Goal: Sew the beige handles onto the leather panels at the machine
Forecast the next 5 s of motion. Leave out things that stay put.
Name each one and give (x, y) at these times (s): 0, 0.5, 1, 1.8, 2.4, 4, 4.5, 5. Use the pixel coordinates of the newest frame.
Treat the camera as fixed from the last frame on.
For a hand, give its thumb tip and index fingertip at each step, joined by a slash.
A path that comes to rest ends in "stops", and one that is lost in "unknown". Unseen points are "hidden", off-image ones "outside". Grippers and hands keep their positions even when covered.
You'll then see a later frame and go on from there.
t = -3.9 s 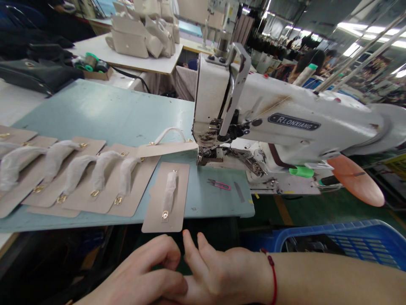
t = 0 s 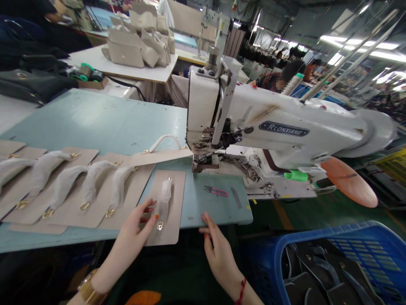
beige leather panel with wrapped handle: (164, 206) (167, 228) (148, 176) (172, 153) (173, 152) (169, 145) (166, 152) (163, 164)
left hand: (158, 214)/(155, 201) (147, 235)/(145, 223) (148, 193)/(148, 193) (174, 158)/(174, 159) (178, 155)/(178, 154) (177, 161)/(172, 171) (178, 173)/(177, 180) (186, 180)/(188, 189)
right hand: (209, 235)/(202, 217) (183, 237)/(188, 252) (179, 215)/(172, 221) (189, 166)/(184, 179) (191, 161)/(186, 175) (188, 162)/(179, 175) (190, 164)/(186, 177) (196, 163)/(196, 177)

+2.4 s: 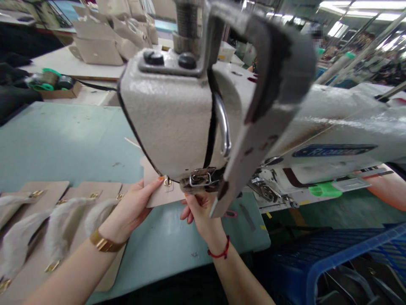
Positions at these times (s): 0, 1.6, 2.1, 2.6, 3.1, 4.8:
beige leather panel with wrapped handle: (157, 185) (149, 177) (145, 190) (141, 212) (158, 221) (154, 226)
beige leather panel with slim handle: (138, 195) (138, 195) (138, 195) (138, 195) (138, 195) (140, 76)
pink thread snips: (231, 213) (231, 213) (231, 213) (231, 213) hidden (239, 219)
left hand: (167, 181)/(168, 176) (167, 192)/(162, 205) (169, 207)/(169, 216) (181, 216)/(185, 224) (196, 217)/(201, 224) (118, 171)/(116, 141)
right hand: (185, 189)/(181, 208) (181, 190)/(170, 211) (184, 194)/(180, 214) (192, 192)/(194, 213) (203, 197)/(205, 218) (239, 223)/(236, 219)

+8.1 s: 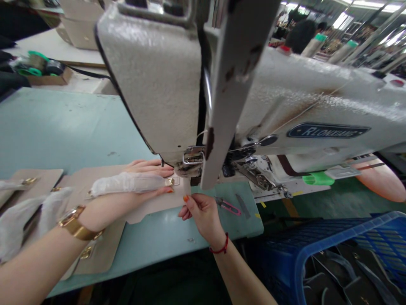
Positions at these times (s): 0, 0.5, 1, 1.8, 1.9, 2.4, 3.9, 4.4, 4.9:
beige leather panel with wrapped handle: hidden hidden hidden (143, 181) (141, 180) (140, 182) (151, 211) (150, 210) (158, 230)
right hand: (185, 195)/(181, 213) (185, 189)/(183, 208) (184, 178)/(180, 194) (184, 181)/(182, 197) (188, 194)/(182, 205) (193, 217)/(187, 228) (196, 217)/(191, 224) (178, 183)/(168, 190) (181, 185)/(186, 202)

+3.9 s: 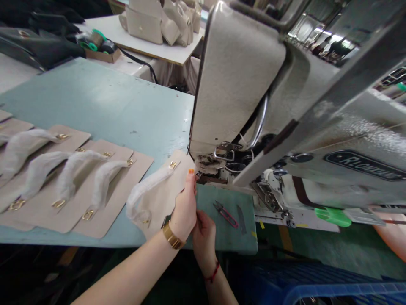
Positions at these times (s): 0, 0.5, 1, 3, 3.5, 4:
beige leather panel with wrapped handle: (159, 195) (160, 195) (161, 217) (173, 214) (176, 198) (173, 191)
left hand: (193, 174)/(196, 176) (187, 157)/(186, 143) (199, 169)/(203, 168) (191, 177)/(188, 178) unknown
right hand: (194, 215)/(187, 220) (188, 176)/(176, 180) (191, 179)/(190, 197) (191, 190)/(189, 204) (193, 179)/(189, 193) (197, 176)/(195, 191)

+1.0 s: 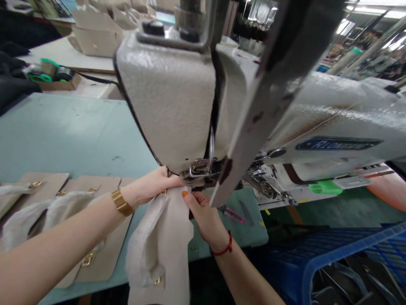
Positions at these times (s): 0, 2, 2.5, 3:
beige leather panel with wrapped handle: (162, 241) (175, 232) (173, 216) (169, 210)
left hand: (189, 181)/(194, 176) (184, 190)/(183, 190) unknown
right hand: (184, 192)/(189, 209) (187, 203)/(189, 217) (186, 192)/(186, 205) (189, 187)/(192, 202)

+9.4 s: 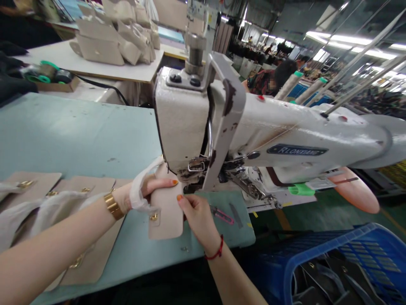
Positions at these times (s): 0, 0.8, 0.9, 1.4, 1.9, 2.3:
left hand: (178, 182)/(178, 186) (176, 180)/(175, 181) (176, 180)/(176, 181) (178, 178)/(182, 174) (182, 181)/(180, 173) (182, 183)/(178, 175)
right hand: (180, 195)/(178, 210) (181, 192)/(182, 207) (181, 191)/(182, 206) (179, 194)/(174, 201) (189, 192)/(185, 200) (192, 187)/(190, 197)

